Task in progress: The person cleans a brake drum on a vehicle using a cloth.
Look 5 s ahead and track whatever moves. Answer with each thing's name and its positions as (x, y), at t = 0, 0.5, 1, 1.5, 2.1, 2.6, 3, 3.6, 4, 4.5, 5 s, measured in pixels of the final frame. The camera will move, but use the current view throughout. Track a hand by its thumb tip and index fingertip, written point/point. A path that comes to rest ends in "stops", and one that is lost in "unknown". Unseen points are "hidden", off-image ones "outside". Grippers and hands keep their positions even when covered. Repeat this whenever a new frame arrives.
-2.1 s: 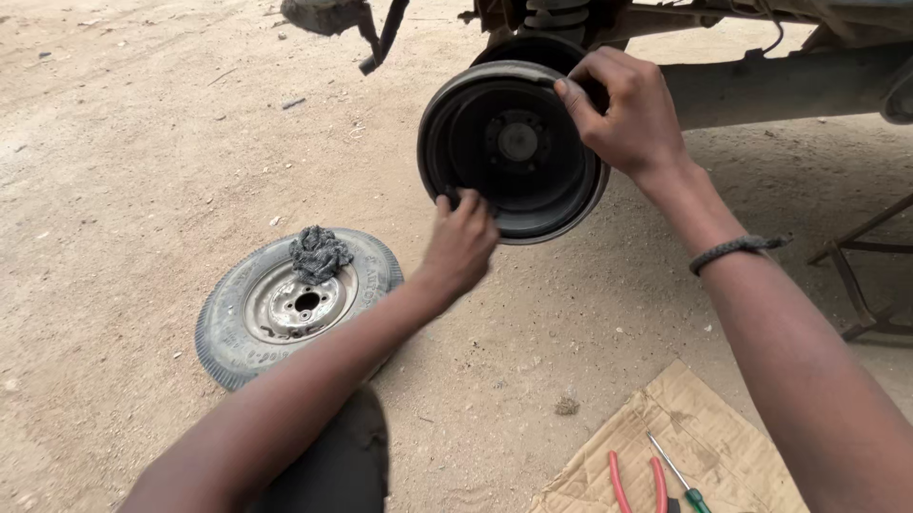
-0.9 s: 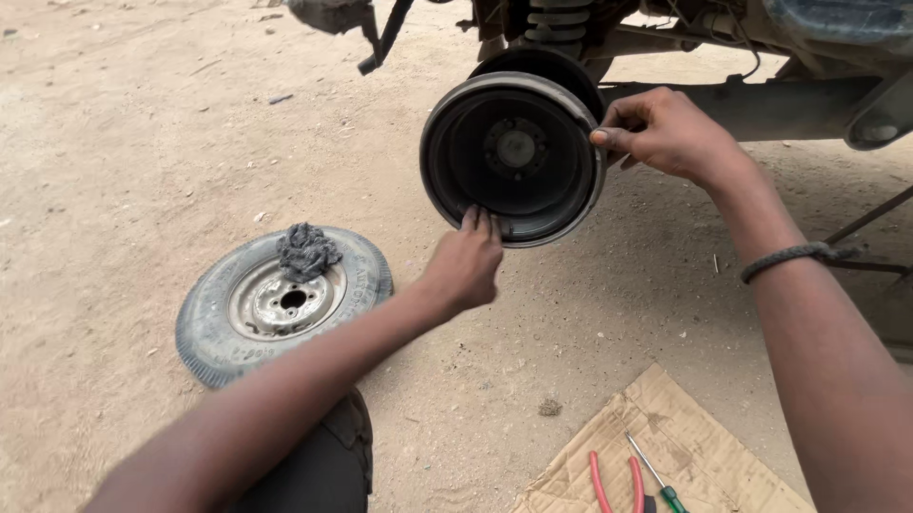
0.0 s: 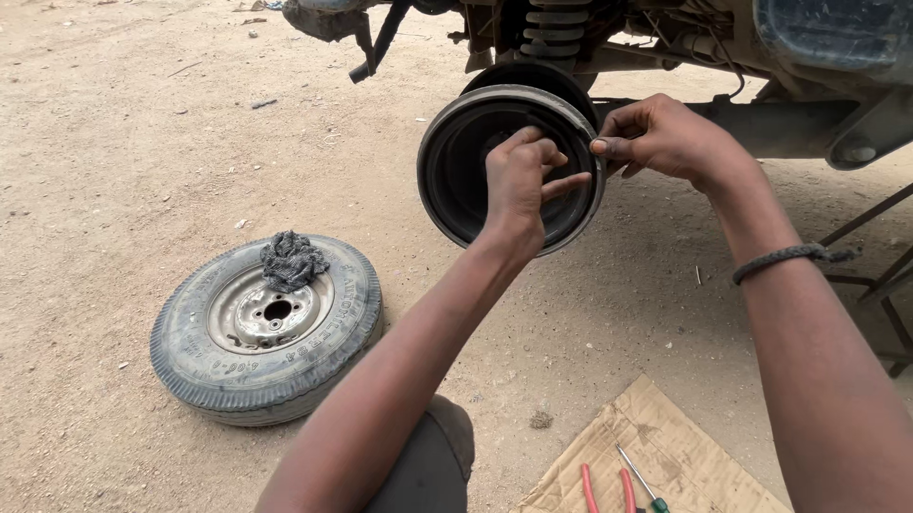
dark metal brake drum: (511, 170) (506, 173) (508, 166) (515, 167) (525, 163) (504, 175) (519, 161) (532, 162) (538, 172) (519, 176) (528, 174)
small dark piece of emery cloth: (561, 215) (553, 216) (546, 218) (549, 230) hidden hidden hidden hidden hidden hidden (583, 180)
left hand: (562, 162)/(569, 160) (567, 173)/(574, 179) (560, 242)/(551, 222) (525, 238)/(532, 226) (569, 208)/(571, 214) (573, 172)/(574, 180) (517, 239)/(522, 238) (535, 250)/(543, 242) (609, 192)/(609, 164) (599, 188)/(594, 176) (606, 217)/(580, 175)
right hand: (589, 147)/(597, 154) (588, 150)/(596, 155) (590, 146)/(597, 155) (596, 147)/(604, 153) (606, 138)/(618, 148) (586, 150)/(595, 158) (604, 141)/(615, 150) (616, 147)/(628, 152) (613, 136)/(620, 143) (589, 129)/(609, 146) (603, 136)/(604, 139)

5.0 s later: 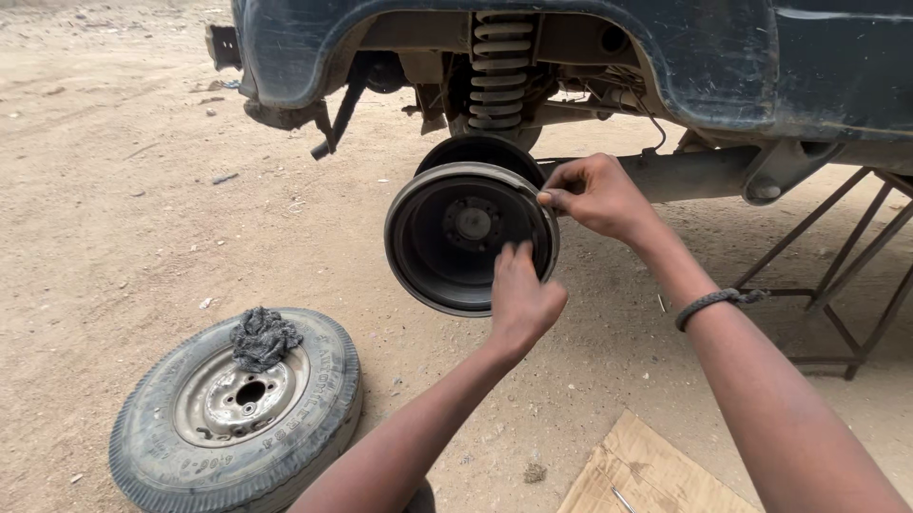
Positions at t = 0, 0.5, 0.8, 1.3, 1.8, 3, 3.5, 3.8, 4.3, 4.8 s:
dark metal brake drum: (472, 237) (473, 230) (466, 233) (469, 236) (470, 238) (451, 221) (480, 234) (475, 225) stops
small dark piece of emery cloth: (525, 239) (524, 240) (524, 240) (543, 250) (562, 260) (499, 390) (482, 246) (517, 216) hidden hidden
left hand: (551, 273)/(522, 235) (441, 170)/(458, 171) (559, 269)/(540, 243) (504, 344)/(500, 305) (549, 261)/(541, 262) (492, 402)/(494, 390) (481, 244)/(476, 244) (511, 194)/(516, 194) (536, 210)/(539, 216) (476, 188)/(480, 186)
right hand: (538, 197)/(540, 199) (546, 208)/(555, 221) (545, 203)/(547, 203) (546, 208)/(547, 214) (547, 209)/(552, 227) (513, 190)/(506, 190) (545, 236)/(560, 236) (556, 251)/(565, 248) (560, 237)/(569, 239) (555, 239)/(563, 236)

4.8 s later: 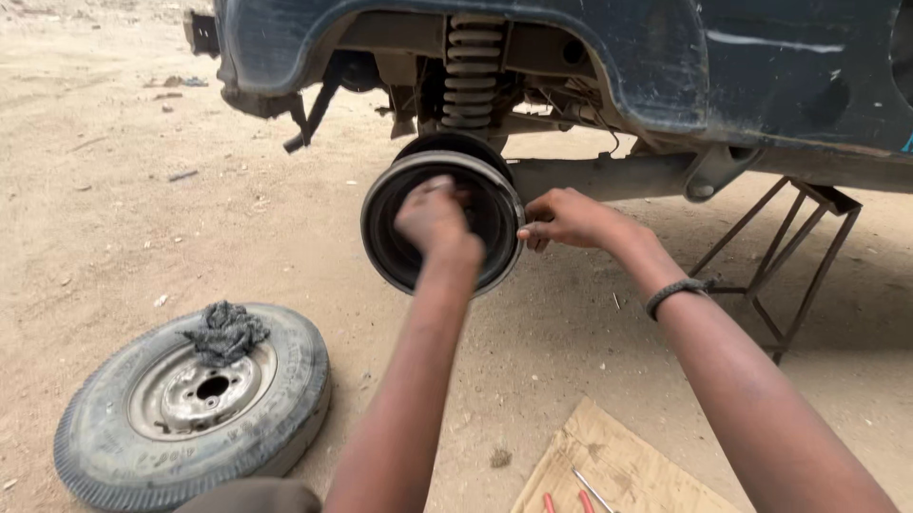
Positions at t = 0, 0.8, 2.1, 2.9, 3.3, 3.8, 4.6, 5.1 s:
small dark piece of emery cloth: hidden hidden hidden (480, 275) (443, 291) (416, 284) (456, 290) (426, 295)
left hand: (448, 187)/(451, 185) (519, 224)/(494, 202) (433, 316)/(438, 275) (478, 330)/(470, 279) (452, 323)/(451, 280) (411, 319)/(422, 282) (452, 339)/(455, 284) (412, 333)/(428, 283)
right hand: (519, 235)/(525, 233) (526, 217)/(528, 213) (499, 265)/(513, 248) (439, 171)/(442, 167) (478, 165)/(482, 166) (428, 170)/(442, 157) (434, 173)/(446, 166) (427, 173)/(441, 166)

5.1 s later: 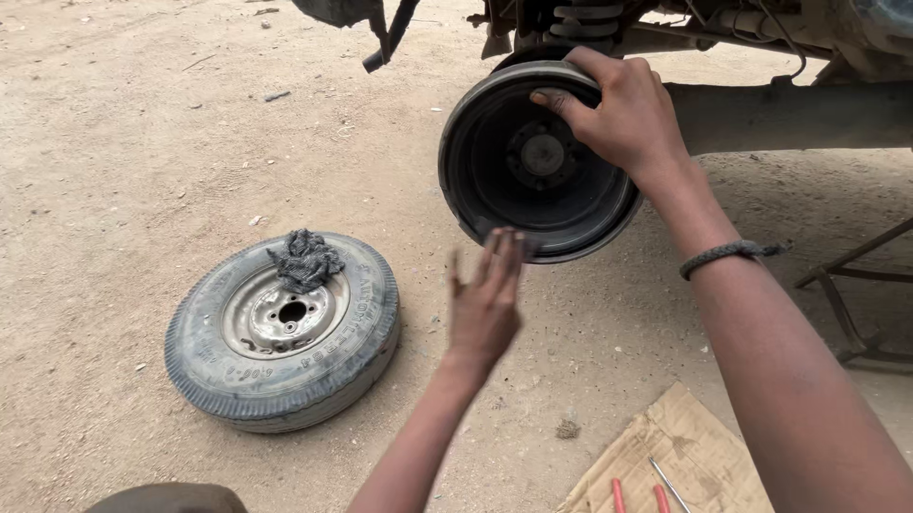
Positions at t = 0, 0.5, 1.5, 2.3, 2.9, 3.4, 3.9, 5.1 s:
small dark piece of emery cloth: (519, 245) (523, 242) (568, 244) (564, 242) (515, 236) (500, 223) (500, 225) (554, 235)
left hand: (499, 284)/(523, 232) (517, 276)/(528, 236) (533, 292)/(560, 243) (543, 299)/(561, 241) (494, 282)/(521, 230) (484, 276)/(509, 221) (481, 265)/(508, 225) (551, 279)/(554, 231)
right hand: (537, 100)/(554, 92) (537, 100)/(553, 86) (550, 104)/(562, 73) (549, 104)/(566, 79) (549, 103)/(568, 81) (551, 101)/(566, 80) (547, 100)/(565, 86) (543, 101)/(560, 80)

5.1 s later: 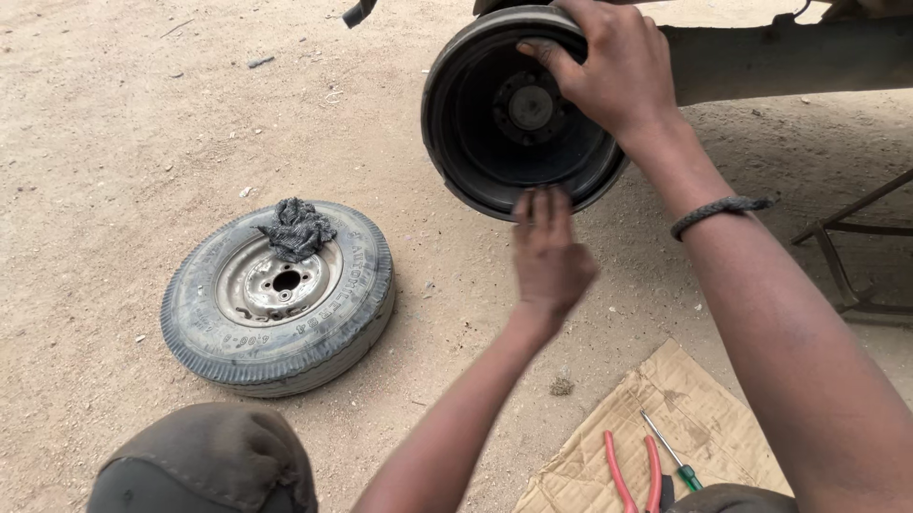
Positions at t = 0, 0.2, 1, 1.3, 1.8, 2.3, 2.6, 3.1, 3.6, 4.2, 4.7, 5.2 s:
dark metal brake drum: (529, 113) (528, 115) (521, 112) (526, 107) (520, 109) (523, 111) (526, 114) (509, 118) (519, 118) (517, 114) stops
small dark piece of emery cloth: (548, 195) (523, 203) (549, 187) (495, 189) (465, 187) (517, 190) (485, 185) (429, 145) hidden hidden hidden (482, 180)
left hand: (546, 241)/(547, 190) (509, 235)/(533, 192) (550, 228)/(552, 183) (484, 225)/(499, 187) (462, 228)/(479, 183) (509, 234)/(515, 189) (493, 208)/(501, 200) (442, 192)/(462, 196) (457, 197)/(471, 194) (495, 219)/(509, 199) (478, 213)/(477, 204) (522, 233)/(497, 194)
right hand: (529, 48)/(546, 23) (529, 46)/(544, 23) (522, 46)/(542, 32) (528, 40)/(547, 27) (558, 45)/(570, 58) (597, 68)/(630, 39) (538, 37)/(548, 20) (575, 92)/(592, 83) (569, 54)/(569, 59) (574, 57)/(576, 71) (564, 55)/(566, 55) (567, 63)/(576, 50)

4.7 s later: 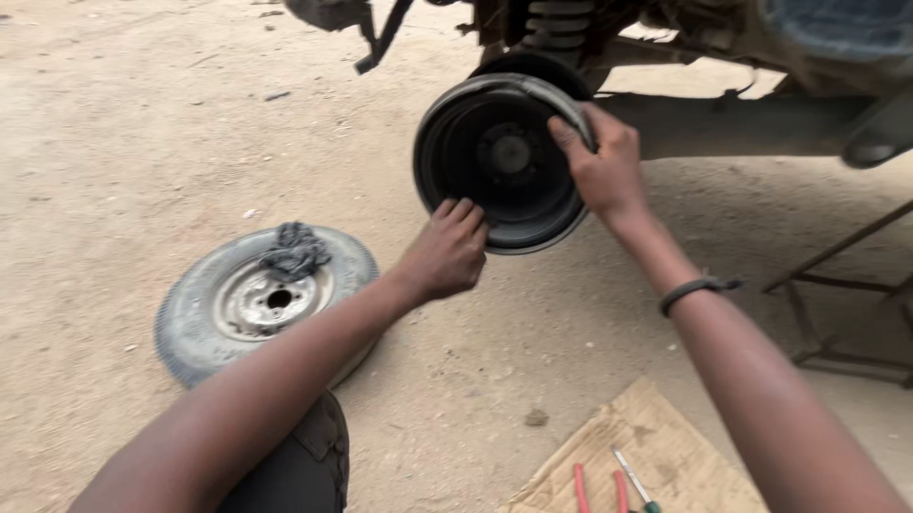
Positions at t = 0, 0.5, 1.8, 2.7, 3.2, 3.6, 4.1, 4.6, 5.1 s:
small dark piece of emery cloth: hidden (481, 220) (562, 201) (551, 214) (472, 211) hidden hidden hidden (455, 201)
left hand: (476, 249)/(476, 240) (514, 270)/(494, 232) (595, 248)/(569, 203) (568, 265)/(548, 220) (493, 269)/(487, 244) (513, 266)/(519, 233) (539, 266)/(539, 231) (513, 275)/(516, 251) (457, 241)/(469, 218)
right hand: (556, 121)/(559, 119) (558, 128)/(569, 116) (576, 116)/(573, 133) (581, 115)/(578, 124) (568, 115)/(573, 117) (529, 115)/(547, 119) (552, 121)/(561, 135) (537, 119)/(551, 98) (538, 110)/(539, 89)

